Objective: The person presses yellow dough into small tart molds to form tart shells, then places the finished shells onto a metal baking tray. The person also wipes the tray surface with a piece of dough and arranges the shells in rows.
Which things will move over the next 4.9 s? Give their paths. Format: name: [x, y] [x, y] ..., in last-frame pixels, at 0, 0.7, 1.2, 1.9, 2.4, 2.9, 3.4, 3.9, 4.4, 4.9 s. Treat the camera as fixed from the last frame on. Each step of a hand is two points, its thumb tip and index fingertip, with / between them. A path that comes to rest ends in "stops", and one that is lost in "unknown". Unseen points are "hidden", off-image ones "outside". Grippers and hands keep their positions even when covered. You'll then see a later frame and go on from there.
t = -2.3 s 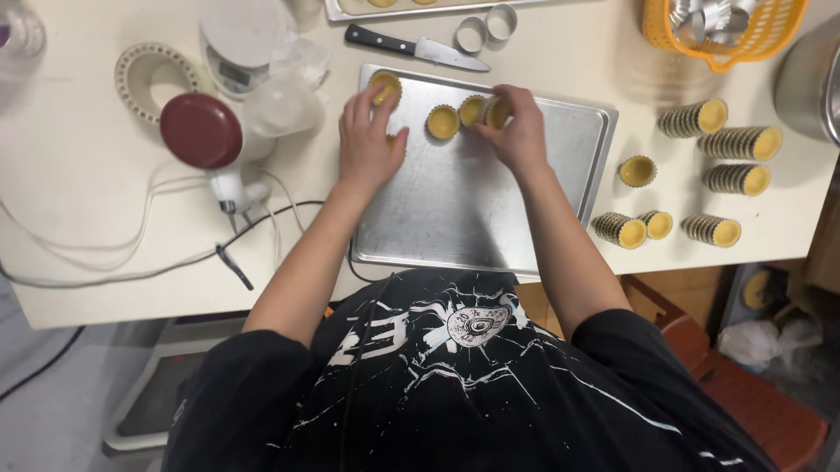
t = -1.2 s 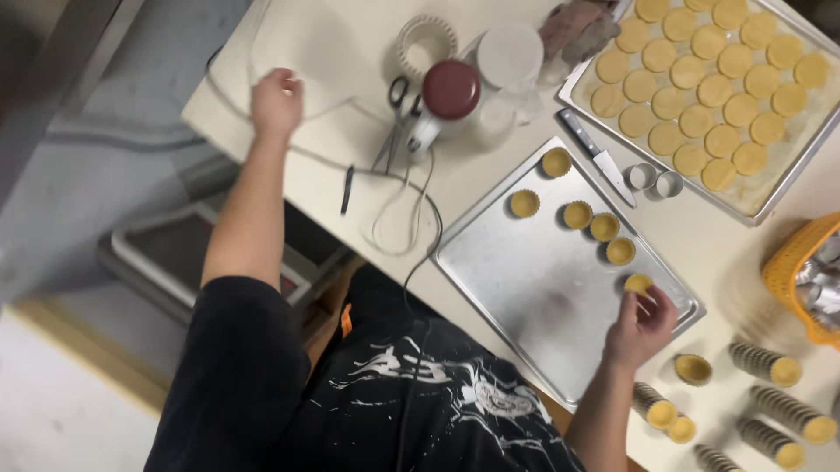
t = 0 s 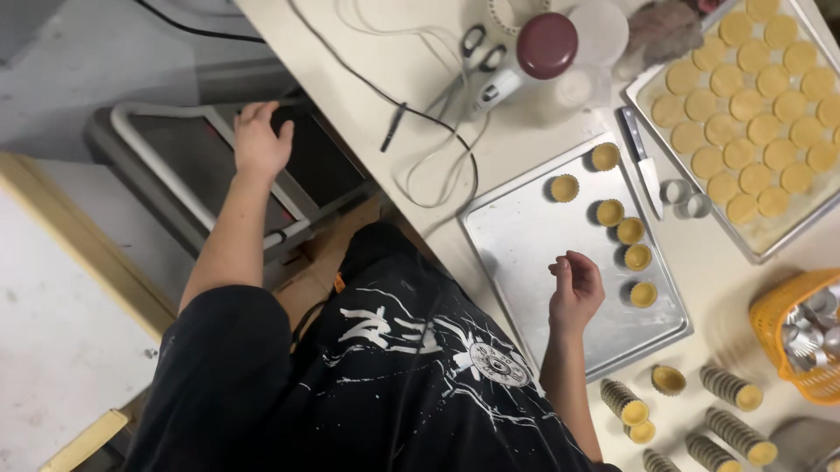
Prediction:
black power cord with plug: [197, 30] [217, 59] [229, 77] [227, 371] [351, 376] [384, 107] outside outside outside outside
left hand: [289, 121]/[275, 100] [204, 144]/[178, 134] [224, 109]/[207, 117] [243, 350]/[234, 343] [288, 330]/[337, 307] [377, 121]/[372, 102] outside outside outside outside
right hand: [565, 260]/[570, 254] [558, 260]/[563, 255] [504, 275]/[509, 270] [346, 277]/[326, 290] [319, 408]/[317, 412] [357, 337]/[351, 305] [574, 272]/[581, 257] [598, 269]/[605, 257] [581, 280]/[588, 268] [556, 323]/[564, 310]

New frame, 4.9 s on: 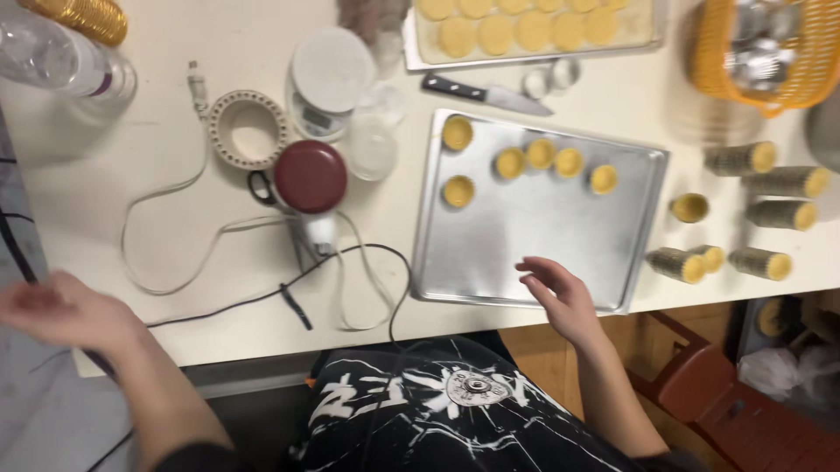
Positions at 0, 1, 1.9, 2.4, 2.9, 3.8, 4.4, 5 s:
black power cord with plug: [18, 256] [207, 409] stops
yellow tart shell in mold: [509, 163] [509, 163] [509, 163] [509, 163] [469, 177] [455, 169] stops
yellow tart shell in mold: [539, 153] [539, 153] [539, 153] [539, 153] [539, 153] [503, 166] [492, 176] [492, 176]
yellow tart shell in mold: [602, 178] [602, 178] [602, 178] [552, 197] [546, 189] stops
short stack of tart shells: [689, 207] [689, 207] [689, 207] [689, 207] [689, 207] [689, 207] [628, 201] [554, 253]
left hand: [67, 282]/[43, 284] outside [313, 329]/[300, 302] [445, 213]/[438, 177] [481, 222]/[475, 181] [519, 222]/[521, 182] [620, 267]/[616, 233] [572, 248]/[576, 255]
right hand: [528, 278]/[525, 260] [517, 310]/[504, 288] [517, 308]/[518, 286] [514, 216]/[554, 176] [508, 199]/[539, 163] [623, 219]/[649, 197] [639, 223]/[657, 191] [581, 281]/[585, 242]

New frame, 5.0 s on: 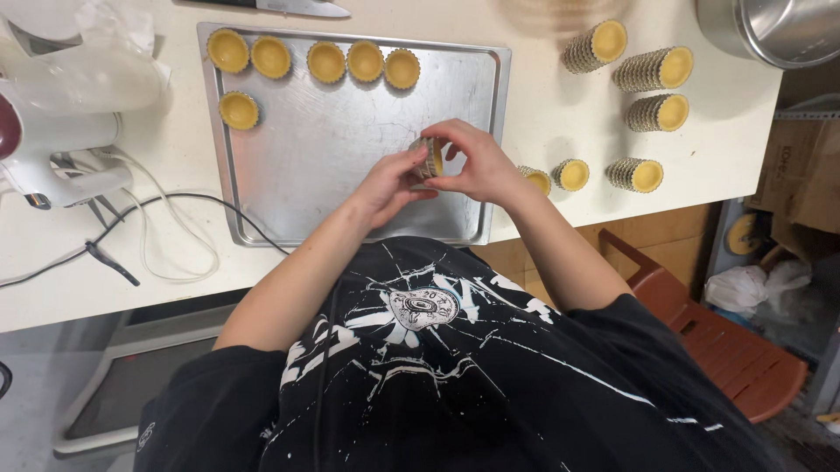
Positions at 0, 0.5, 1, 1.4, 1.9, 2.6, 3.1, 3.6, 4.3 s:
yellow tart shell in mold: [327, 62] [327, 62] [327, 62] [327, 62] [327, 62] [308, 81] [308, 76] [292, 82] [292, 82]
yellow tart shell in mold: [365, 60] [365, 60] [365, 60] [365, 60] [365, 60] [358, 70] [351, 78] [344, 76] [328, 92]
short stack of tart shells: [425, 157] [371, 150] [375, 151] [362, 143] [282, 125] [277, 137] stops
yellow tart shell in mold: [436, 156] [409, 145] [415, 78] stops
yellow tart shell in mold: hidden hidden hidden [438, 119] [458, 86] [460, 87] [458, 84] [450, 85] [450, 85]
tall stack of tart shells: [535, 181] [535, 181] [535, 181] [535, 181] [535, 181] [535, 181] [535, 181] [535, 181] [501, 200]
left hand: [419, 145]/[436, 154] [372, 144]/[392, 146] [382, 146]/[390, 131] [361, 139]/[369, 129] [312, 144]/[284, 107] [382, 136]/[365, 87] [372, 136]/[350, 90] [376, 139]/[357, 91] [373, 174]/[361, 130]
right hand: [428, 183]/[422, 134] [420, 167]/[412, 126] [404, 172]/[396, 103] [437, 140]/[440, 97] [451, 109]/[458, 61] [448, 106]/[449, 69] [450, 109]/[451, 70] [502, 138]/[520, 96] [497, 211]/[509, 181]

